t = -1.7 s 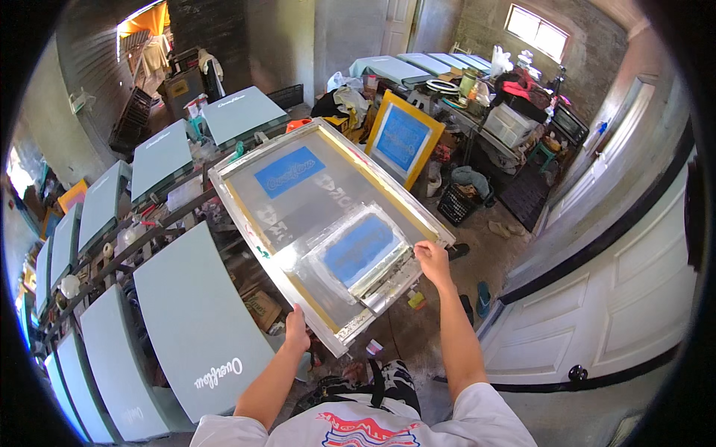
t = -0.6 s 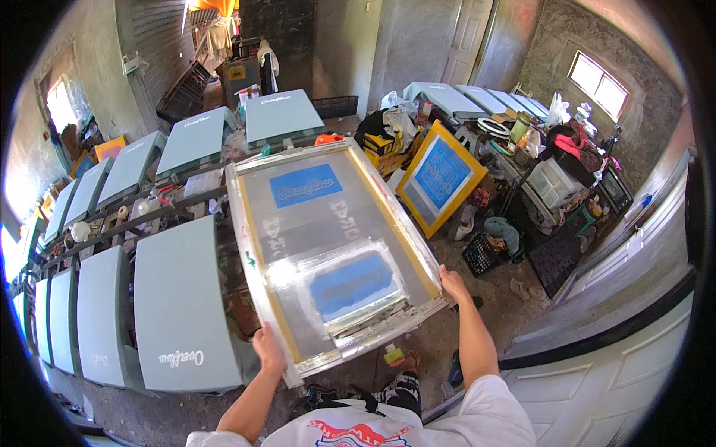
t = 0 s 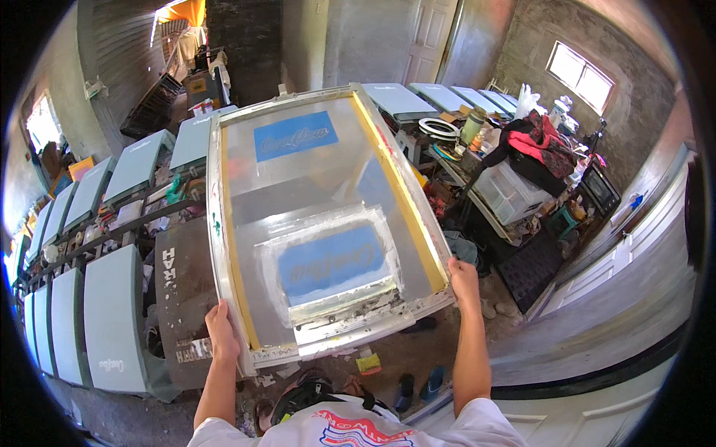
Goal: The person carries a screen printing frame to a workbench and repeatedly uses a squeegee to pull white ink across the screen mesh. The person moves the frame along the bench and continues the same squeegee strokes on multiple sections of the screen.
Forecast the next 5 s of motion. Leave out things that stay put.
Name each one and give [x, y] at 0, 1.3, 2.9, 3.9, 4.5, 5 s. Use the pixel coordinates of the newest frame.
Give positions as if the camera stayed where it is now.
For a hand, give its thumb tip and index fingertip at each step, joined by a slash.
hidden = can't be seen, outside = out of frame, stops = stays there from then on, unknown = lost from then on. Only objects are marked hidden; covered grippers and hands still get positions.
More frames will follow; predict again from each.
aluminum screen printing frame with blue stencils: [317, 210] [275, 134] [338, 106] [371, 56] [404, 67] [438, 64]
ink-stained squeegee: [348, 317] [309, 185] [311, 132] [350, 71] [380, 81] [416, 77]
left hand: [221, 300]/[235, 306] [218, 200]/[218, 204] [281, 112]/[286, 114] [337, 56]/[343, 59] [366, 65]/[372, 67] [399, 63]/[404, 65]
right hand: [451, 260]/[448, 271] [369, 151]/[369, 160] [363, 149]/[357, 155] [376, 83]/[378, 88] [406, 96]/[408, 100] [445, 90]/[447, 95]

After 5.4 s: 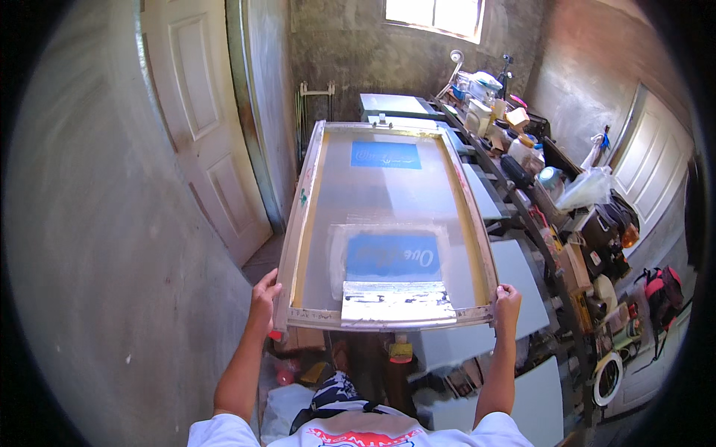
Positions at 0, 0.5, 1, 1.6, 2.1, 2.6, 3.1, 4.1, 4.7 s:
aluminum screen printing frame with blue stencils: [388, 213] [370, 159] [368, 129] [369, 109] [380, 102] [393, 99] [398, 109] [396, 123] [398, 127]
ink-stained squeegee: [396, 303] [378, 217] [374, 170] [370, 140] [369, 129] [370, 122] [362, 125] [359, 137] [362, 141]
left hand: [280, 285]/[282, 269] [295, 212]/[294, 204] [308, 165]/[306, 162] [317, 137]/[316, 134] [328, 118]/[329, 115] [341, 107]/[343, 104] [350, 109]/[354, 105] [350, 119]/[354, 116] [353, 122]/[358, 120]
right hand: [500, 287]/[498, 287] [462, 214]/[460, 216] [442, 173]/[442, 177] [429, 147]/[431, 150] [423, 145]/[424, 148] [414, 144]/[418, 148] [392, 152]/[395, 156] [384, 168]/[386, 172] [386, 172]/[388, 175]

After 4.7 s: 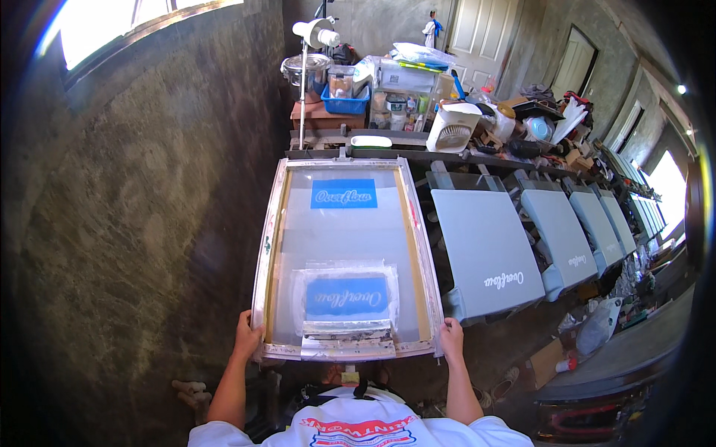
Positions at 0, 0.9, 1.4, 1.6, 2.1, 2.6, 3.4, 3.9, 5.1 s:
aluminum screen printing frame with blue stencils: [346, 251] [372, 251] stops
ink-stained squeegee: [348, 342] [375, 336] [382, 336] [379, 328] [379, 342] [377, 301] [374, 311] [376, 325] [380, 328]
left hand: [264, 326]/[256, 312] [291, 324]/[281, 306] [347, 351]/[358, 334] [347, 333]/[351, 324] [346, 354]/[351, 343] [348, 309]/[351, 303] [344, 310]/[343, 306] [345, 326]/[344, 322] [348, 327]/[351, 321]
right hand: [444, 325]/[445, 321] [448, 310]/[455, 300] [418, 344]/[411, 330] [416, 329]/[411, 318] [413, 348]/[410, 336] [409, 305]/[406, 297] [409, 307]/[406, 302] [411, 320]/[409, 315] [418, 329]/[413, 319]

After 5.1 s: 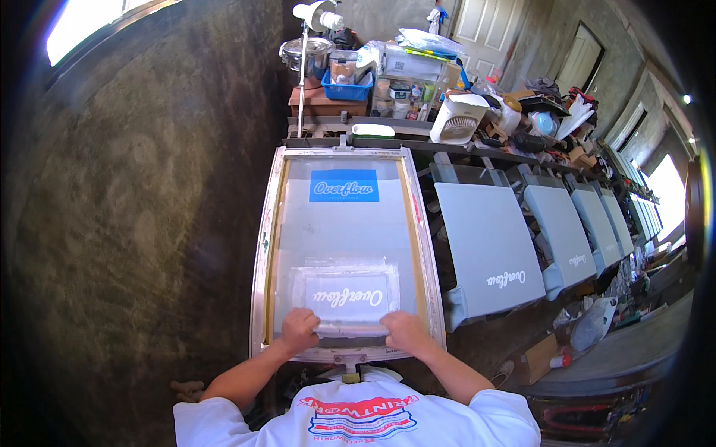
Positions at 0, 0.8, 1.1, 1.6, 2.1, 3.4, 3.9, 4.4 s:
aluminum screen printing frame with blue stencils: [346, 248] [346, 248] [346, 248] [346, 248] [346, 248] [346, 248] [329, 248] [328, 249]
ink-stained squeegee: [351, 329] [349, 308] [348, 287] [350, 314] [346, 339] [332, 339] stops
left hand: [313, 329]/[316, 323] [315, 316]/[316, 312] [313, 298]/[315, 292] [315, 318]/[315, 312] [310, 335]/[310, 330] [295, 341]/[301, 334] [247, 308]/[249, 315] [243, 306]/[245, 315]
right hand: [391, 333]/[386, 322] [385, 312]/[380, 304] [386, 294]/[380, 288] [389, 310]/[382, 303] [385, 337]/[381, 330] [376, 347]/[365, 331] [423, 312]/[428, 304] [427, 306]/[428, 302]

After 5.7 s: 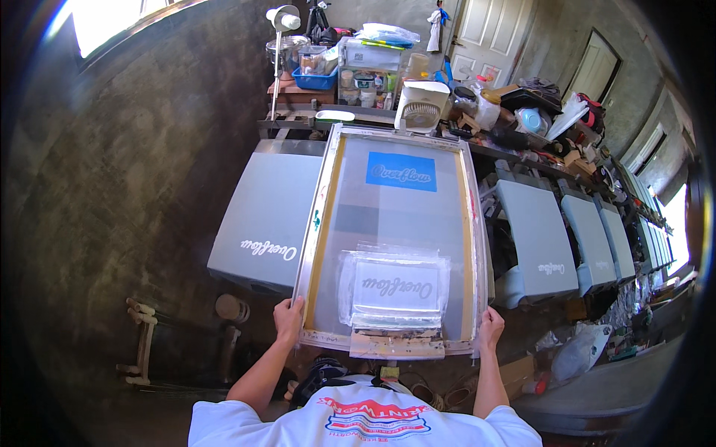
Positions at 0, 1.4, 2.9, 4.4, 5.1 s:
aluminum screen printing frame with blue stencils: [397, 232] [423, 235] [432, 228] [431, 239] [432, 243]
ink-stained squeegee: [397, 340] [425, 340] [433, 339] [412, 353] [406, 354]
left hand: [300, 299]/[301, 305] [328, 306]/[327, 311] [326, 299]/[329, 315] [304, 252]/[292, 240] [310, 248]/[312, 241]
right hand: [486, 312]/[488, 306] [506, 309]/[508, 304] [513, 298]/[509, 306] [509, 322]/[499, 322] [502, 331]/[493, 332]

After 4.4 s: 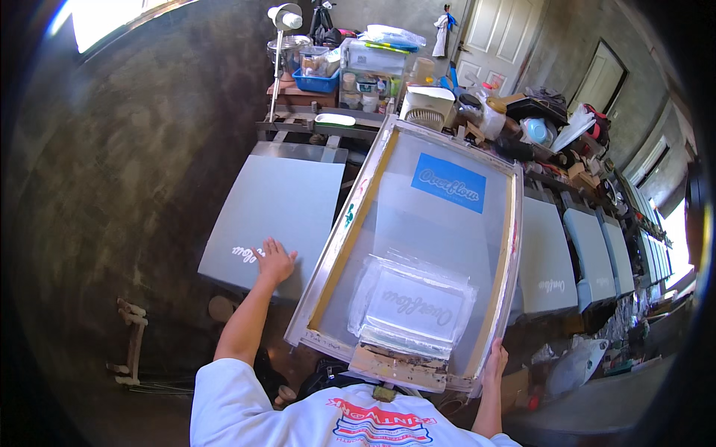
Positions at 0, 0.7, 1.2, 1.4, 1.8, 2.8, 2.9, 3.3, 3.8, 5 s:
ink-stained squeegee: [399, 362] [394, 362] [414, 356] [419, 353] [417, 344] [414, 335] [414, 335] [411, 336] [423, 331] [424, 307]
left hand: [295, 255]/[284, 242] [301, 252]/[303, 244] [321, 291]/[324, 300] [321, 297]/[324, 310] [322, 293]/[324, 307] [328, 283]/[325, 295] [327, 284]/[324, 295] [326, 284]/[317, 292] [381, 350]/[395, 329] [388, 302]/[392, 298]
right hand: [500, 337]/[490, 336] [493, 346]/[484, 345] [505, 324]/[497, 323] [504, 313]/[496, 314] [497, 303]/[491, 312] [489, 299]/[484, 307] [487, 300]/[483, 308] [485, 301]/[483, 304] [453, 346]/[450, 329] [456, 303]/[454, 299]

